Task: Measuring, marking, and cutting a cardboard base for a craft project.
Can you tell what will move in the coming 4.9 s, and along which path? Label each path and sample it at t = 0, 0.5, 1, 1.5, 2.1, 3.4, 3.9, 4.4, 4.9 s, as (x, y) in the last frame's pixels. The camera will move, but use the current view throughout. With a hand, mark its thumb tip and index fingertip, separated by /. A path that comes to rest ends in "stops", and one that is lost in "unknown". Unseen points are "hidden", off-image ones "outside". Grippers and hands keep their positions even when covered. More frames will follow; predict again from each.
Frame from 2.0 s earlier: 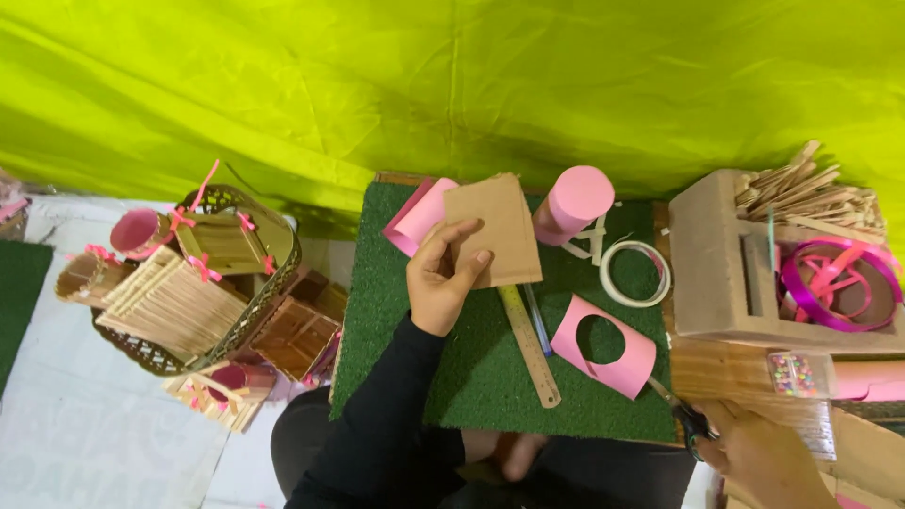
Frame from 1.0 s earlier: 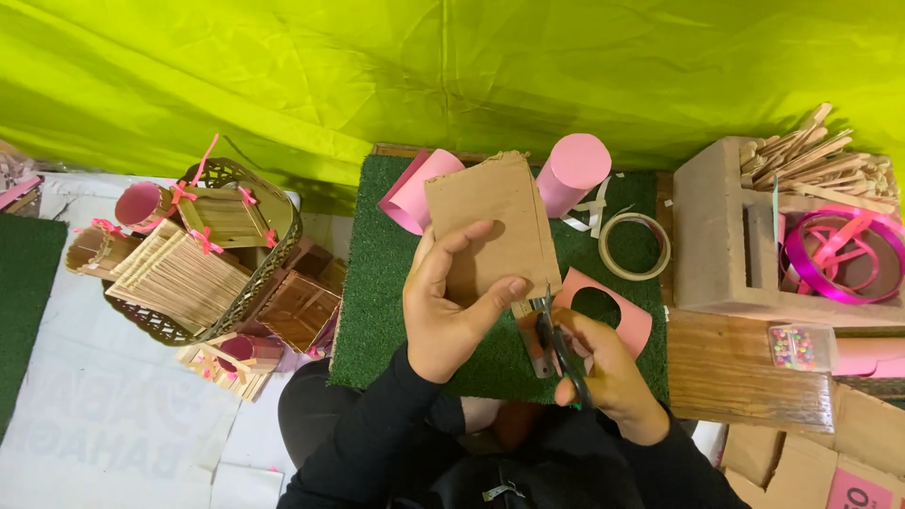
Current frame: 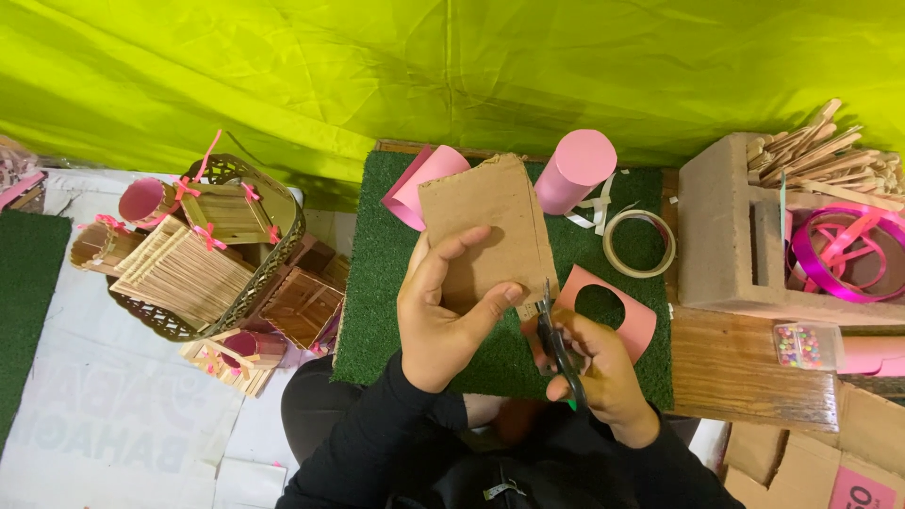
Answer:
brown cardboard piece: (488, 233) (491, 240) (499, 251) (497, 259) (502, 262) (507, 277) (503, 276) (505, 280) (512, 286)
left hand: (518, 284)/(488, 235) (520, 292)/(492, 242) (525, 302)/(502, 254) (523, 311)/(503, 261) (528, 312)/(508, 263) (531, 323)/(516, 275) (526, 322)/(510, 276) (527, 326)/(511, 280) (533, 332)/(520, 285)
right hand: (553, 391)/(527, 331) (535, 390)/(536, 348) (540, 396)/(533, 342) (539, 398)/(528, 341) (538, 385)/(533, 341) (559, 386)/(562, 310) (545, 374)/(568, 283) (548, 374)/(568, 289) (556, 374)/(562, 278)

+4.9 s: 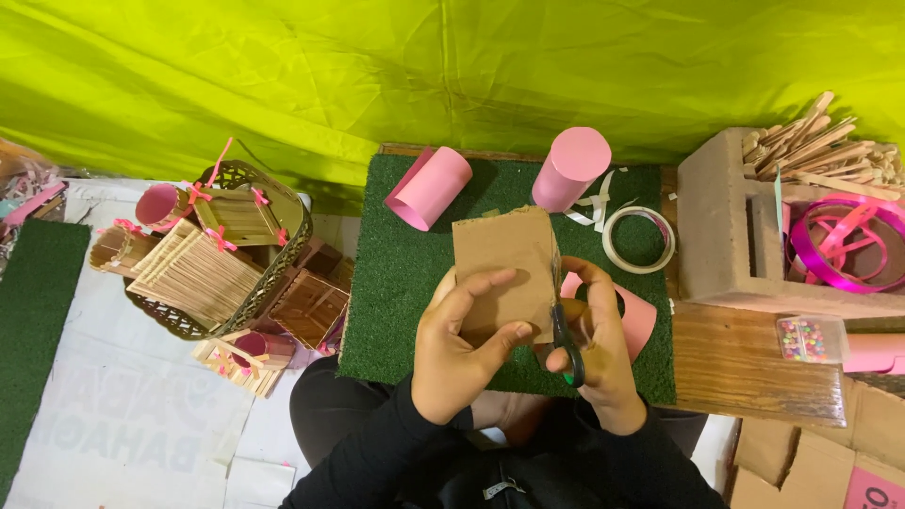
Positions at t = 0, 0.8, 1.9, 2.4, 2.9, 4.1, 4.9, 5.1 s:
brown cardboard piece: (505, 277) (501, 255) (504, 268) (482, 266) (485, 268) (504, 278) stops
black-handled scissors: (563, 325) (552, 291) (554, 281) (537, 299) (538, 295) (559, 297) (549, 301) (547, 302)
left hand: (527, 322)/(513, 276) (525, 298)/(507, 246) (524, 307)/(509, 262) (492, 291)/(485, 257) (497, 292)/(491, 261) (522, 310)/(519, 280) (511, 309)/(508, 279) (508, 307)/(505, 276)
right hand: (549, 361)/(557, 271) (536, 318)/(569, 274) (534, 296)/(572, 261) (520, 332)/(539, 273) (520, 319)/(561, 285) (532, 316)/(532, 263) (522, 314)/(524, 323) (507, 327)/(533, 329)

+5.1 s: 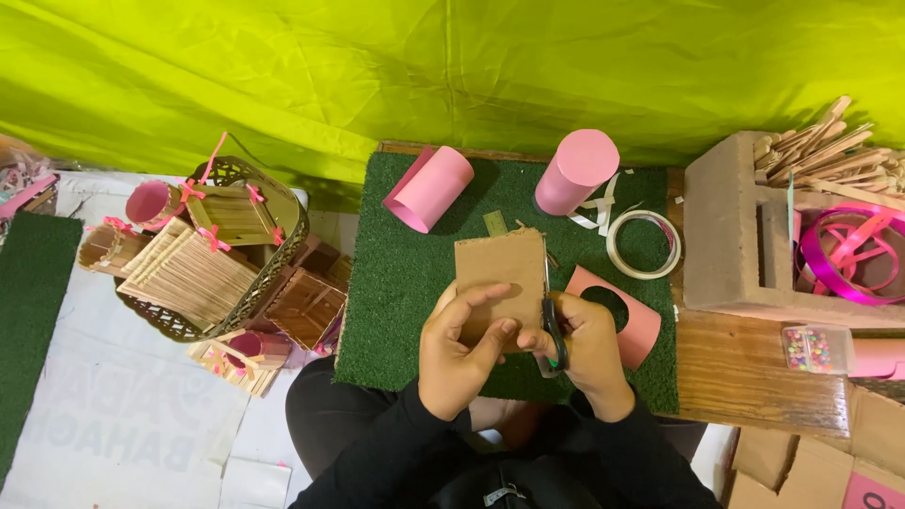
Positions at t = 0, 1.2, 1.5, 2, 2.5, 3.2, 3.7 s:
brown cardboard piece: (501, 290) (474, 306) (482, 315) (488, 319) (486, 315) (488, 299) (478, 267)
black-handled scissors: (550, 311) (569, 334) (569, 341) (569, 340) (565, 337) (594, 328) (709, 400)
left hand: (510, 317)/(507, 285) (467, 325)/(475, 313) (471, 332)/(485, 320) (478, 335)/(493, 322) (482, 335)/(494, 319) (484, 314)/(494, 299) (468, 273)/(478, 250)
right hand: (509, 336)/(535, 338) (546, 388)/(568, 352) (549, 398)/(566, 362) (543, 391)/(564, 360) (542, 383)/(568, 361) (565, 358)/(586, 324) (707, 431)/(735, 377)

